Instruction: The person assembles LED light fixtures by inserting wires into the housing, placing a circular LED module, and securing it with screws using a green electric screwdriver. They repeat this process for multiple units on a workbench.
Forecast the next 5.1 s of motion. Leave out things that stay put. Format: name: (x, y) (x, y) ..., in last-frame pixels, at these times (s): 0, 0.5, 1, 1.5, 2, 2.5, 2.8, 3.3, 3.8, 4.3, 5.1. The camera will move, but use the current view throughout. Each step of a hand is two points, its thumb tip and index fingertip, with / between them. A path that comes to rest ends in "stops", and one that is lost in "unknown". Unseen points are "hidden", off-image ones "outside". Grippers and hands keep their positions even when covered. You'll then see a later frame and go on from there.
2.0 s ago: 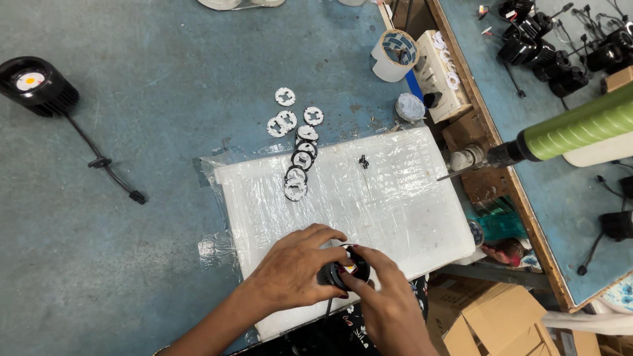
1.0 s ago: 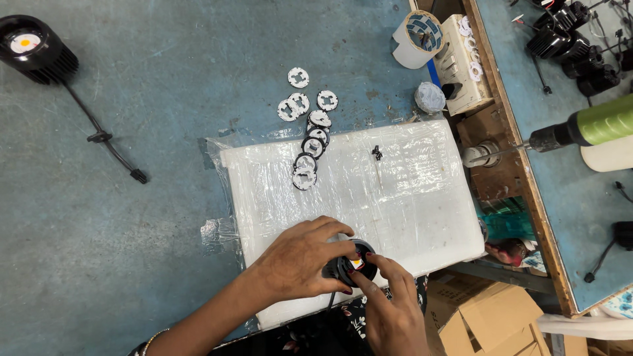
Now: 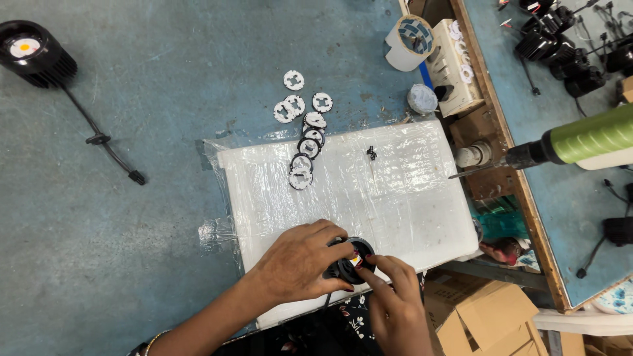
black LED lamp housing with cable: (353, 260) (352, 256) (351, 256) (351, 257) (351, 256) (349, 259) (349, 259) (350, 261) (347, 259) (347, 258) (339, 256)
round white LED holder with black rim: (301, 179) (301, 179) (367, 182) (363, 204) (364, 205) (357, 260) (354, 258) (356, 257) (352, 257) (351, 257) (343, 257)
left hand: (351, 295)/(349, 256) (340, 289)/(356, 254) (338, 288)/(360, 252) (350, 243)/(343, 218) (345, 242)/(338, 212) (350, 293)/(359, 216) (350, 294)/(361, 222) (348, 293)/(356, 249) (343, 292)/(349, 260) (343, 286)/(339, 253) (331, 277)/(331, 249)
right hand: (378, 292)/(362, 269) (319, 194)/(314, 166) (362, 194)/(362, 173) (363, 218)/(375, 193) (360, 219)/(373, 196) (355, 280)/(363, 247) (355, 276)/(365, 245) (353, 272)/(365, 254) (351, 271)/(361, 257) (352, 270)/(361, 253) (337, 263)/(351, 247)

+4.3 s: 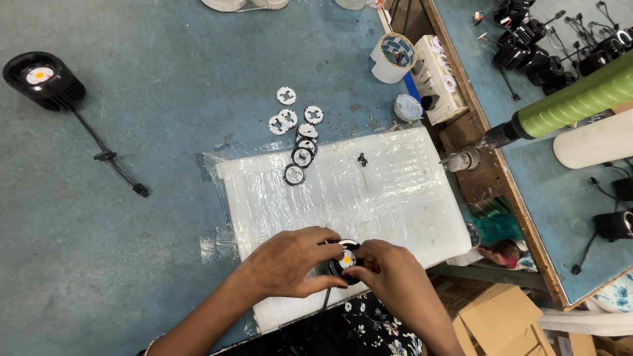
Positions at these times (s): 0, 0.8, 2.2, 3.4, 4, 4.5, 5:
green electric screwdriver: (576, 99) (576, 99) (576, 99) (576, 99) (576, 99) outside outside
small black screw: hidden hidden hidden (371, 164) (420, 165) (433, 202) (427, 210)
left hand: (341, 289)/(335, 257) (329, 281)/(327, 253) (331, 265)/(342, 255) stops
right hand: (349, 273)/(358, 257) (334, 268)/(347, 251) (328, 287)/(335, 242) (375, 164)/(374, 159) (425, 164)/(421, 161) (437, 203)/(430, 197) (429, 212)/(426, 210)

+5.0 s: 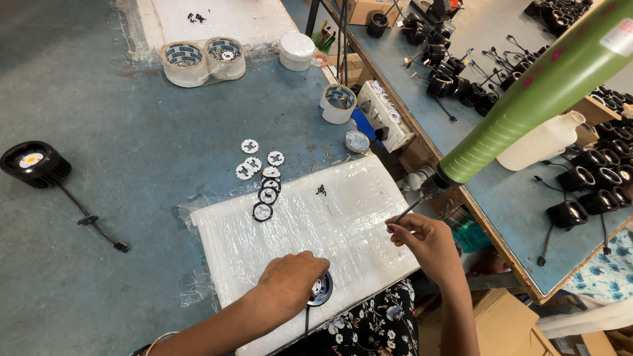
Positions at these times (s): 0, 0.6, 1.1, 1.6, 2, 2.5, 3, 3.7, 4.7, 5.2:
black LED lamp housing with cable: (318, 288) (319, 286) (323, 284) (331, 287) (333, 287) (334, 287) (332, 287) (330, 285) stops
green electric screwdriver: (529, 101) (517, 89) (514, 90) (488, 190) (479, 204) (470, 202) (467, 211) (468, 210) (465, 204) (460, 189)
small black screw: (391, 226) (381, 209) (381, 195) (332, 284) hidden hidden hidden hidden hidden hidden
left hand: (308, 290)/(316, 278) (310, 288)/(317, 277) (313, 285)/(321, 276) (320, 284)/(327, 277) (323, 284)/(329, 279) (322, 288)/(327, 282) (326, 283)/(330, 277) (318, 279)/(325, 273) stops
right hand: (392, 228)/(390, 227) (387, 218)/(385, 207) (546, 107)/(488, 96) (554, 199)/(428, 208) (548, 226)/(414, 221) (537, 224)/(407, 225) (522, 248)/(397, 243) (526, 246)/(400, 246) (516, 246)/(391, 240) (508, 228)/(396, 229)

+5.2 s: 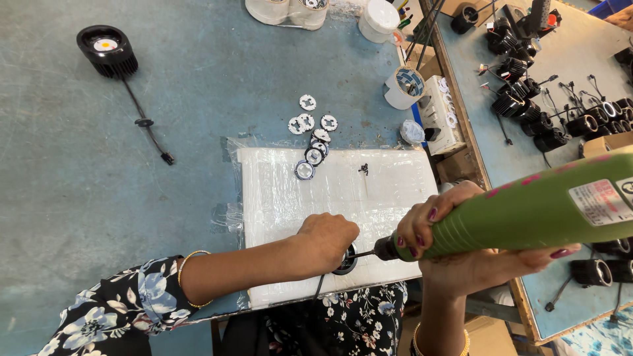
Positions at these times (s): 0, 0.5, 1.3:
right hand: (568, 263)/(440, 228) (565, 258)/(435, 228) (555, 252)/(437, 221)

